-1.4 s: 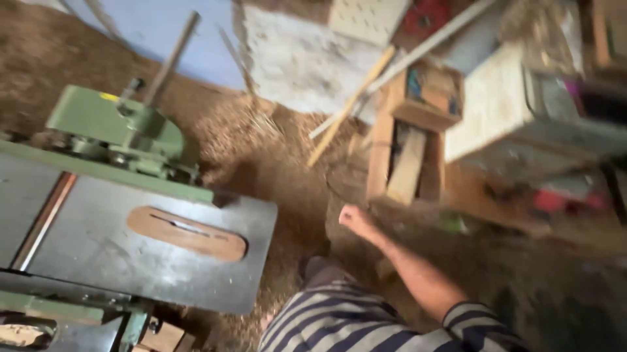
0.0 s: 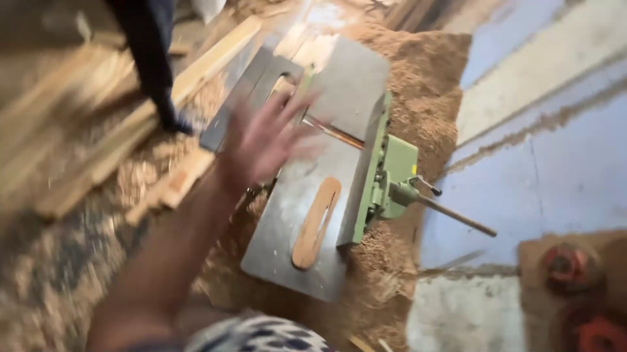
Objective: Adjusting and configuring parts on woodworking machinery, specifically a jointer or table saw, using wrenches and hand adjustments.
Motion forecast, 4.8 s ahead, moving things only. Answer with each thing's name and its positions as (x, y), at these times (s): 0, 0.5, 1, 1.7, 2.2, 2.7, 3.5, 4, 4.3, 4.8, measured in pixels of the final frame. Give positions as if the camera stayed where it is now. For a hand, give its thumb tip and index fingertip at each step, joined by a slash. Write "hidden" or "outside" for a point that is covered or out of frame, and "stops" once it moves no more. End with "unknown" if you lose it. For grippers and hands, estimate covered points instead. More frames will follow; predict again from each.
L-shaped steel socket wrench: hidden hidden hidden (315, 230) (307, 213) (307, 207) (342, 146) (342, 153) (347, 152) (345, 146)
left hand: (230, 116)/(282, 96) (302, 257)/(308, 252) (262, 246)/(265, 243) (214, 45)/(241, 64) (252, 54)/(261, 55) (280, 112)/(283, 98) (276, 113)/(277, 105) (275, 123)/(282, 104) (267, 131)/(276, 116) (271, 118)/(273, 111)

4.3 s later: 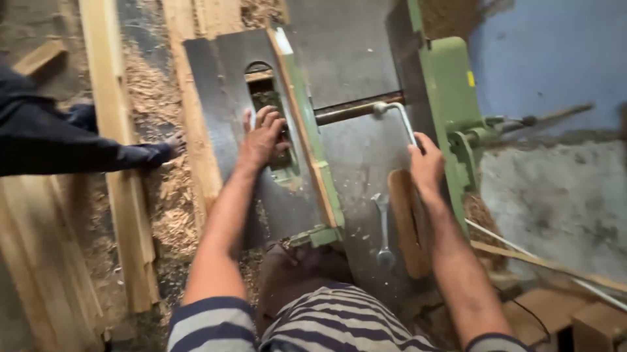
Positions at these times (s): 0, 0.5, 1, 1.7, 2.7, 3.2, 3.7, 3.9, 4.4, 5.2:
L-shaped steel socket wrench: (409, 128) (398, 116) (375, 133) (368, 140) stops
steel open-ended spanner: (383, 231) (383, 231) (383, 231) (384, 228) (252, 111) (251, 102) (256, 93) (254, 96) (252, 117) (247, 165)
steel hex nut: (275, 124) (275, 124) (275, 124) (275, 124) (275, 124) (267, 127) (269, 127) (266, 127) (256, 119) (242, 116)
left hand: (288, 150)/(286, 125) (288, 142)/(283, 130) (287, 139)/(285, 129) (287, 142)/(285, 136) (199, 130)/(218, 152) (196, 127)/(211, 148) (201, 128)/(214, 150) (202, 129)/(214, 148) (190, 119)/(208, 144) (189, 122)/(201, 145)
right hand: (412, 148)/(417, 135) (403, 130)/(406, 117) (370, 135)/(374, 128) (374, 255)/(382, 238) (272, 89)/(273, 82) (256, 69)/(255, 65) (246, 60)/(246, 51) (245, 63)/(246, 58) (232, 32)/(233, 54) (258, 180)/(269, 195)

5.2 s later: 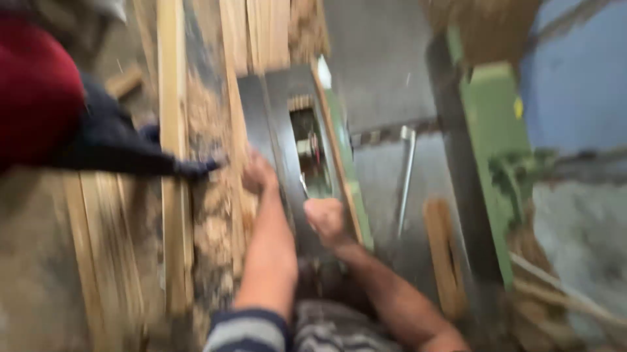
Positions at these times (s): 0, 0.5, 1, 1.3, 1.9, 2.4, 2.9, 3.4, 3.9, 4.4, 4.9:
steel open-ended spanner: (307, 194) (417, 280) (426, 257) stops
left hand: (251, 147)/(259, 167) (324, 151)/(319, 131) (320, 132)/(317, 139) (322, 134)/(320, 135) (324, 135)/(322, 139) (322, 136)/(320, 138) (322, 132)/(321, 135) (321, 135)/(318, 137) (323, 134)/(321, 139) (321, 133)/(320, 136) (328, 126)/(325, 129)
right hand: (313, 207)/(321, 222) (396, 335)/(412, 336) (364, 219)/(383, 200) (360, 198)/(383, 186) (360, 198)/(380, 191) (359, 196)/(380, 189) (358, 198)/(378, 194) (358, 196)/(378, 189) (360, 196)/(378, 191) stops

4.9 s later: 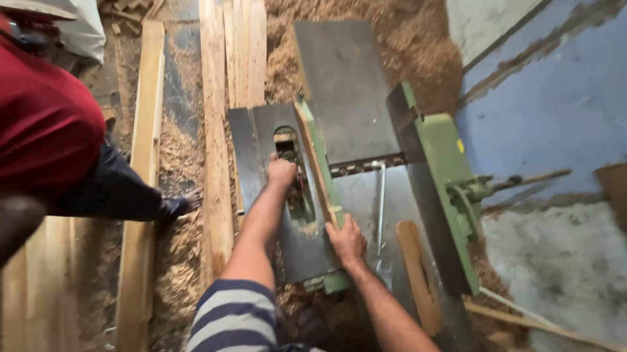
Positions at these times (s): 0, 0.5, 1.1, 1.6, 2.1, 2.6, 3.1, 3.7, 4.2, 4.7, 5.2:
left hand: (292, 174)/(291, 177) (290, 179)/(286, 181) (286, 184)/(285, 188) (289, 176)/(286, 177) (303, 258)/(299, 242) (323, 6)/outside (303, 206)/(290, 183) (304, 201)/(299, 180) (303, 200)/(298, 181) (300, 197)/(294, 185) (294, 184)/(293, 183)
right hand: (327, 228)/(344, 225) (329, 230)/(346, 225) (330, 232)/(345, 229) (329, 226)/(344, 223) (337, 227)/(354, 225) (336, 228)/(354, 224) (335, 235)/(351, 231) stops

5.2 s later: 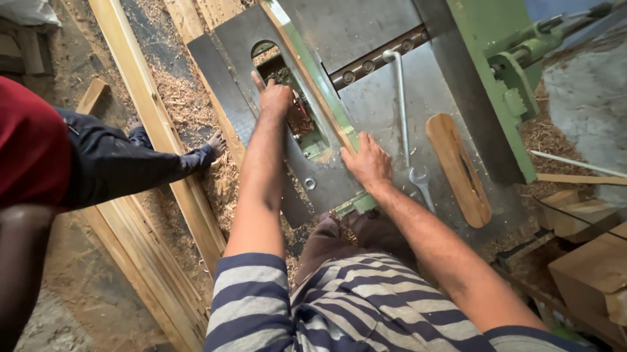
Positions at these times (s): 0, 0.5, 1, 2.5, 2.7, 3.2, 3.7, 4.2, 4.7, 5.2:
round steel flange washer: hidden (280, 121) (281, 154) stops
red toothed cutter disc: (300, 108) (300, 108) (300, 108) (302, 132) (348, 163) (518, 243) outside outside outside outside
left hand: (286, 98)/(286, 96) (288, 127)/(279, 110) (297, 102)/(283, 99) (292, 128)/(283, 137) (332, 160)/(324, 168) (508, 266)/(497, 255) (572, 204)/(577, 190) (550, 169)/(538, 162) (556, 162)/(537, 159) (553, 161)/(532, 161)
right hand: (343, 148)/(361, 139) (342, 149)/(360, 138) (342, 150)/(358, 140) (342, 147)/(360, 136) (360, 164)/(372, 140) (480, 246)/(506, 210) outside outside outside outside

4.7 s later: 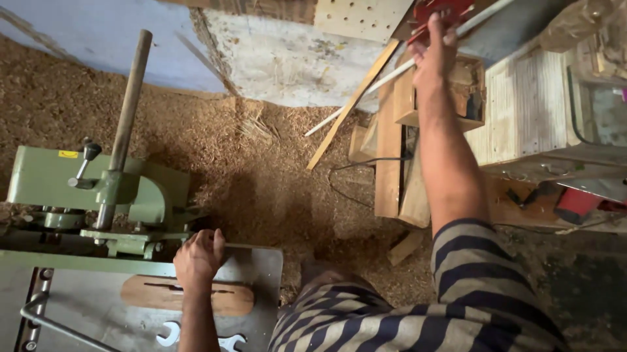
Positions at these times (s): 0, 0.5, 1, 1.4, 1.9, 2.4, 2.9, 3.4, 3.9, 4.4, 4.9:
red toothed cutter disc: (434, 20) (443, 8) (449, 15) (449, 15) (449, 15) (449, 15) hidden hidden hidden hidden hidden
orange-red round cutter disc: hidden hidden outside outside outside outside (136, 291) outside outside outside outside
left hand: (219, 231)/(213, 238) (216, 234)/(208, 246) (218, 240)/(211, 251) (220, 239)/(213, 252) (216, 240)/(209, 252) (215, 236)/(208, 248) (190, 293)/(144, 287) outside outside outside outside
right hand: (433, 18)/(443, 18) (438, 4)/(463, 9) (306, 12)/(310, 5) outside outside outside (177, 245)/(173, 240) outside outside outside outside

